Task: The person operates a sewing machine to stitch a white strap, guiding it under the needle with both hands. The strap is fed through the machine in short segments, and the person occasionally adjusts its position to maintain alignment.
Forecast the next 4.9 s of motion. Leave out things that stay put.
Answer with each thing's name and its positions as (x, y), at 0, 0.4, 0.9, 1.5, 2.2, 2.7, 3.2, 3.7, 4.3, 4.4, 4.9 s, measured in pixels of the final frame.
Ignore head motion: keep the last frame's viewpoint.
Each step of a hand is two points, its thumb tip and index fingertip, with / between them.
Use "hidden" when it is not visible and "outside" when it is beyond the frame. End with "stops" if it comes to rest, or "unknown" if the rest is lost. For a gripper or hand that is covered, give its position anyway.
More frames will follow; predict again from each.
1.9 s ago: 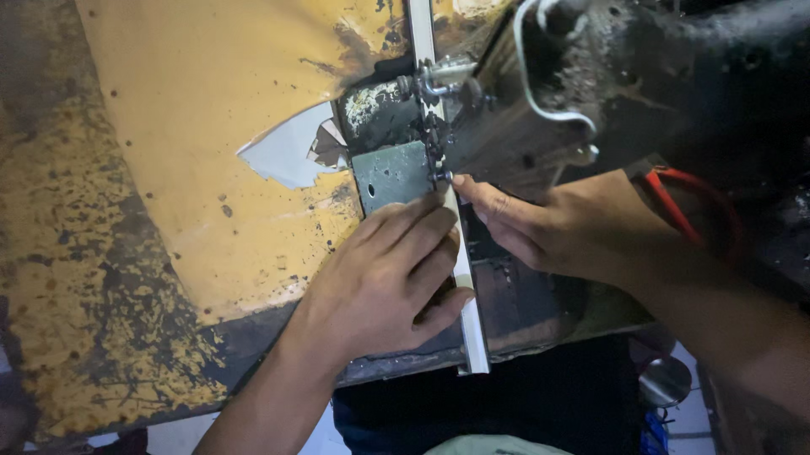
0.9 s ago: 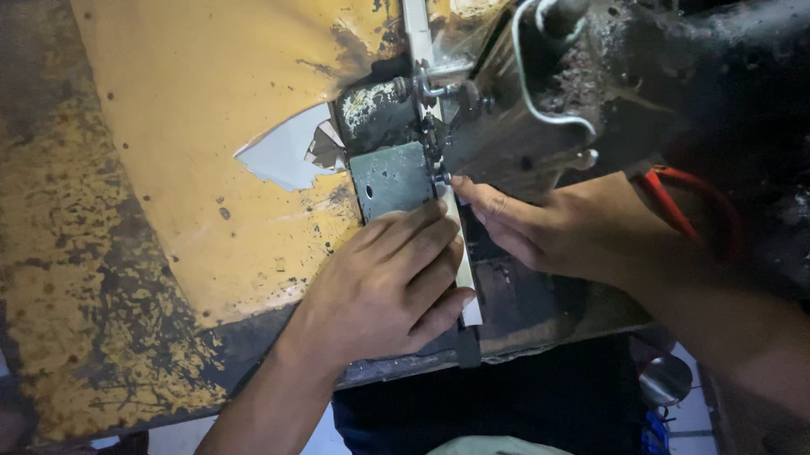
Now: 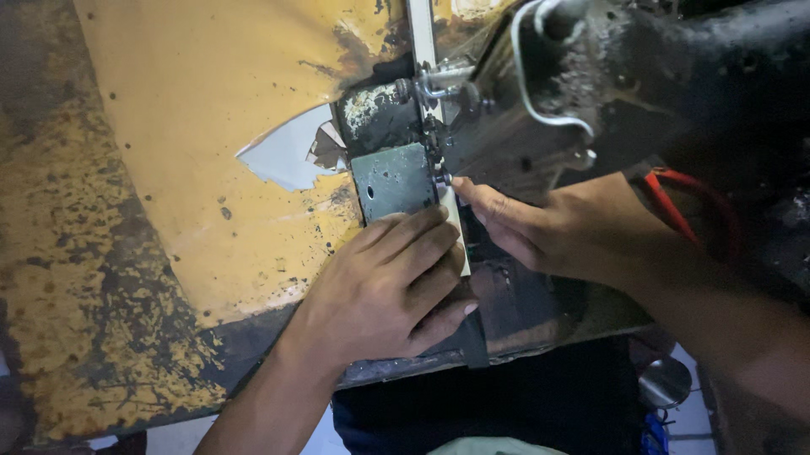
white strap with dark backing: (456, 225) (452, 217) (451, 210) (452, 210) (462, 259) (455, 230) (460, 256) (457, 239) (451, 216) stops
left hand: (467, 308)/(455, 264) (467, 303)/(453, 261) (433, 303)/(456, 245) (459, 281)/(474, 256) (462, 275)/(456, 232) (465, 282)/(456, 241) (466, 284)/(444, 251) (469, 298)/(459, 261) (454, 285)/(457, 250) (444, 293)/(455, 255) (438, 329)/(471, 284)

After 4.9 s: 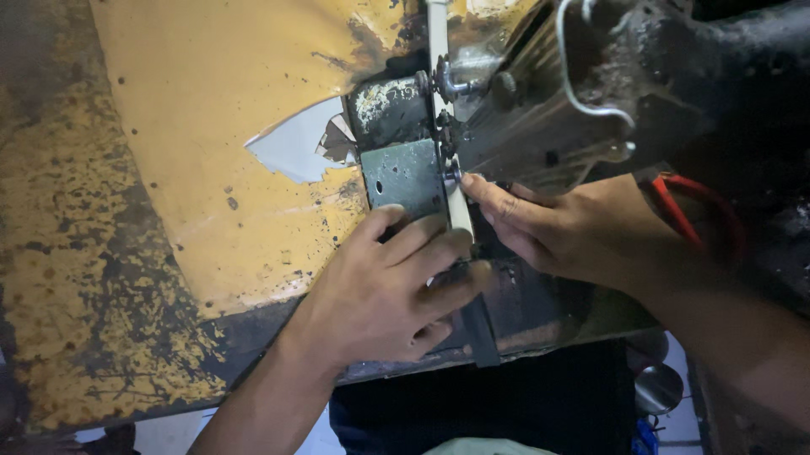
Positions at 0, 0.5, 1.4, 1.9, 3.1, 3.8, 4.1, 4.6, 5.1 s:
white strap with dark backing: (459, 215) (461, 211) (464, 223) (468, 238) (490, 294) (647, 353) (694, 269) (500, 393) (477, 356)
left hand: (445, 322)/(480, 276) (471, 280)/(461, 239) (452, 255)/(468, 241) (449, 263)/(471, 233) (448, 258)/(461, 235) (506, 391)/(518, 381) outside (521, 388)/(539, 364) (332, 287)/(359, 273)
right hand: (499, 229)/(468, 186) (500, 224)/(469, 182) (497, 226)/(469, 185) (490, 318)/(468, 294) outside/(564, 446) outside outside/(707, 436) outside outside/(621, 448)

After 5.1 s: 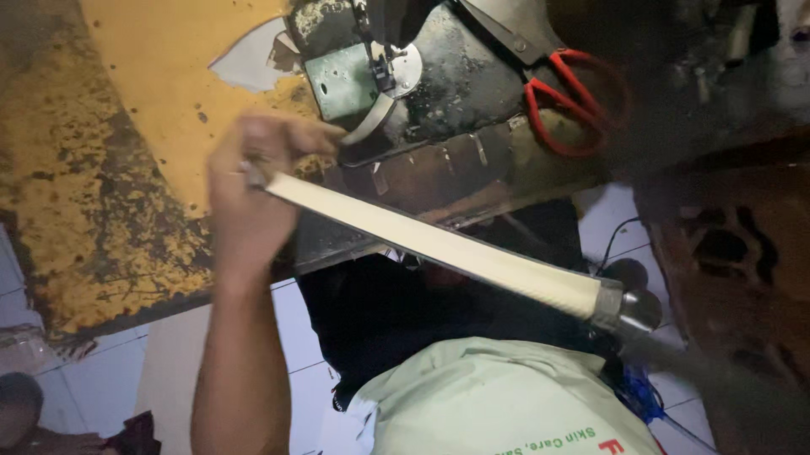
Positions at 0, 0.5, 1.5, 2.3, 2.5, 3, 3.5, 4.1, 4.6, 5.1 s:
white strap with dark backing: (424, 240) (454, 175) (444, 206) (437, 203) (436, 203) (440, 211) (435, 202) stops
left hand: (274, 116)/(309, 139) (439, 290)/(499, 260) (450, 241)/(437, 174) (446, 227)/(423, 166) (446, 221)/(417, 161) (442, 237)/(422, 201) (440, 236)/(422, 206) (436, 235)/(421, 202) (430, 231)/(421, 210) (430, 222)/(419, 212)
right hand: (620, 389)/(593, 366) (561, 313)/(565, 297) (479, 182)/(451, 155) (475, 195)/(445, 159) (484, 203)/(450, 164) (477, 202)/(447, 163) (466, 194)/(435, 159) (465, 188)/(435, 162) stops

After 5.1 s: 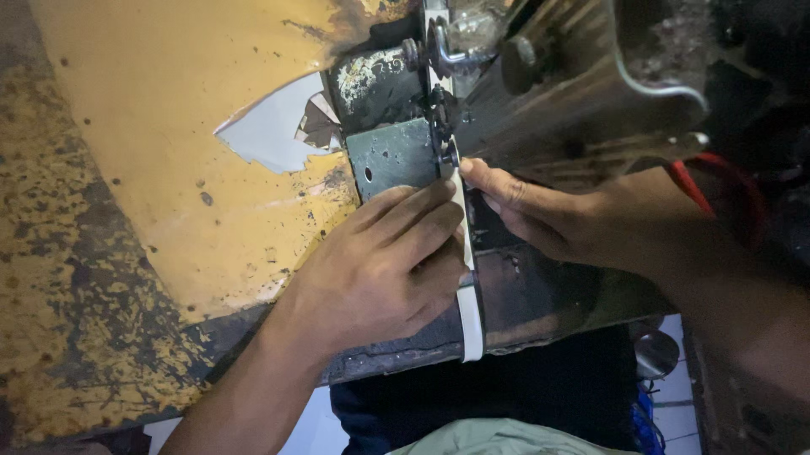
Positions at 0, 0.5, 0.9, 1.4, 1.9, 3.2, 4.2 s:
white strap with dark backing: (466, 240) (467, 238) (467, 253) (463, 249) (469, 259) (468, 249) (467, 237)
left hand: (463, 272)/(448, 259) (470, 288)/(448, 253) (467, 281)/(453, 241) (470, 273)/(446, 218) (481, 296)/(462, 229) (481, 278)/(452, 211) (463, 260)/(456, 198)
right hand: (507, 215)/(473, 182) (505, 213)/(484, 175) (505, 214)/(474, 181) (503, 217)/(473, 182) (494, 227)/(464, 184) (510, 214)/(473, 182) (516, 225)/(482, 188)

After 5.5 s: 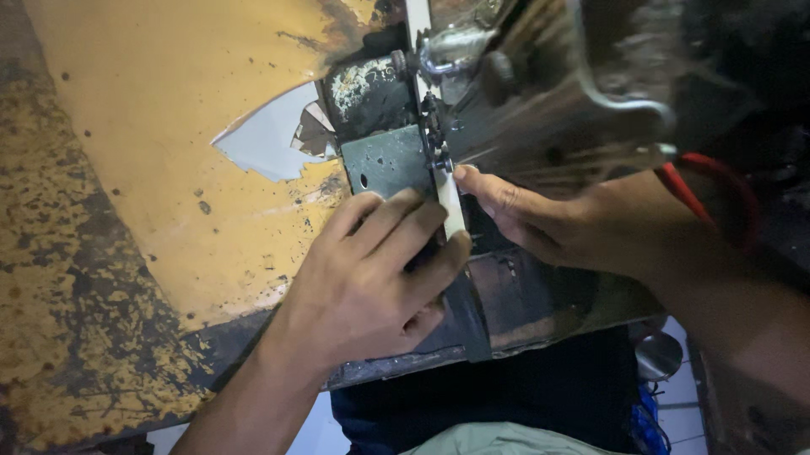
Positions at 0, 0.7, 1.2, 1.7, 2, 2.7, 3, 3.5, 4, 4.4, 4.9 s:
white strap with dark backing: (452, 215) (456, 210) (448, 206) (459, 233) (463, 256) (470, 261) (469, 256) (463, 253) (465, 243) (463, 235) (463, 222)
left hand: (436, 297)/(457, 247) (465, 294)/(468, 275) (475, 277)/(467, 241) (473, 279)/(461, 232) (468, 274)/(457, 221) (484, 282)/(465, 227) (487, 289)/(464, 212) (484, 287)/(451, 235) (465, 285)/(454, 241) (451, 280)/(455, 241) (441, 291)/(460, 241)
right hand: (502, 219)/(468, 186) (499, 221)/(474, 172) (506, 228)/(468, 183) (506, 223)/(472, 188) (514, 232)/(472, 198) (504, 220)/(471, 185) (506, 217)/(476, 189) (510, 225)/(463, 188) (503, 216)/(463, 180) (511, 220)/(469, 185) (515, 225)/(479, 185)

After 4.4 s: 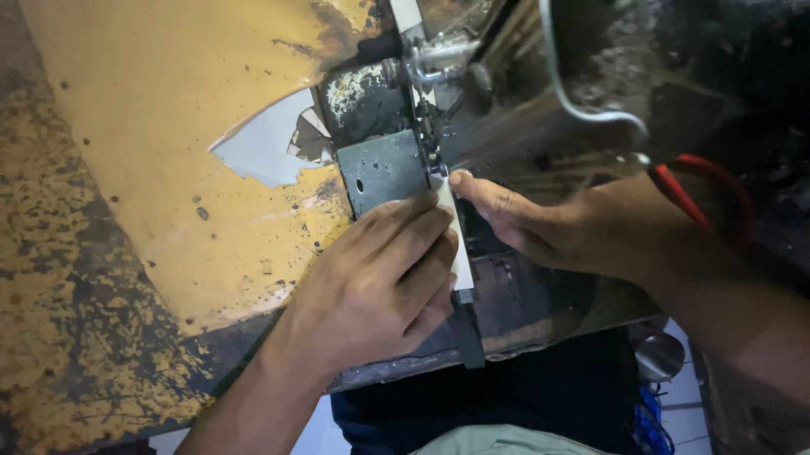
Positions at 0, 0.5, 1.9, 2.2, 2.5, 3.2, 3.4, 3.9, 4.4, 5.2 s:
white strap with dark backing: (457, 240) (456, 226) (451, 212) (461, 248) (463, 244) (456, 245) (456, 246) (456, 248) (457, 246) (455, 227)
left hand: (445, 285)/(449, 246) (436, 296)/(454, 246) (457, 277)/(466, 243) (463, 266)/(450, 226) (465, 266)/(449, 213) (458, 262)/(451, 220) (460, 268)/(449, 216) (462, 271)/(446, 218) (453, 267)/(449, 222) (433, 280)/(451, 229)

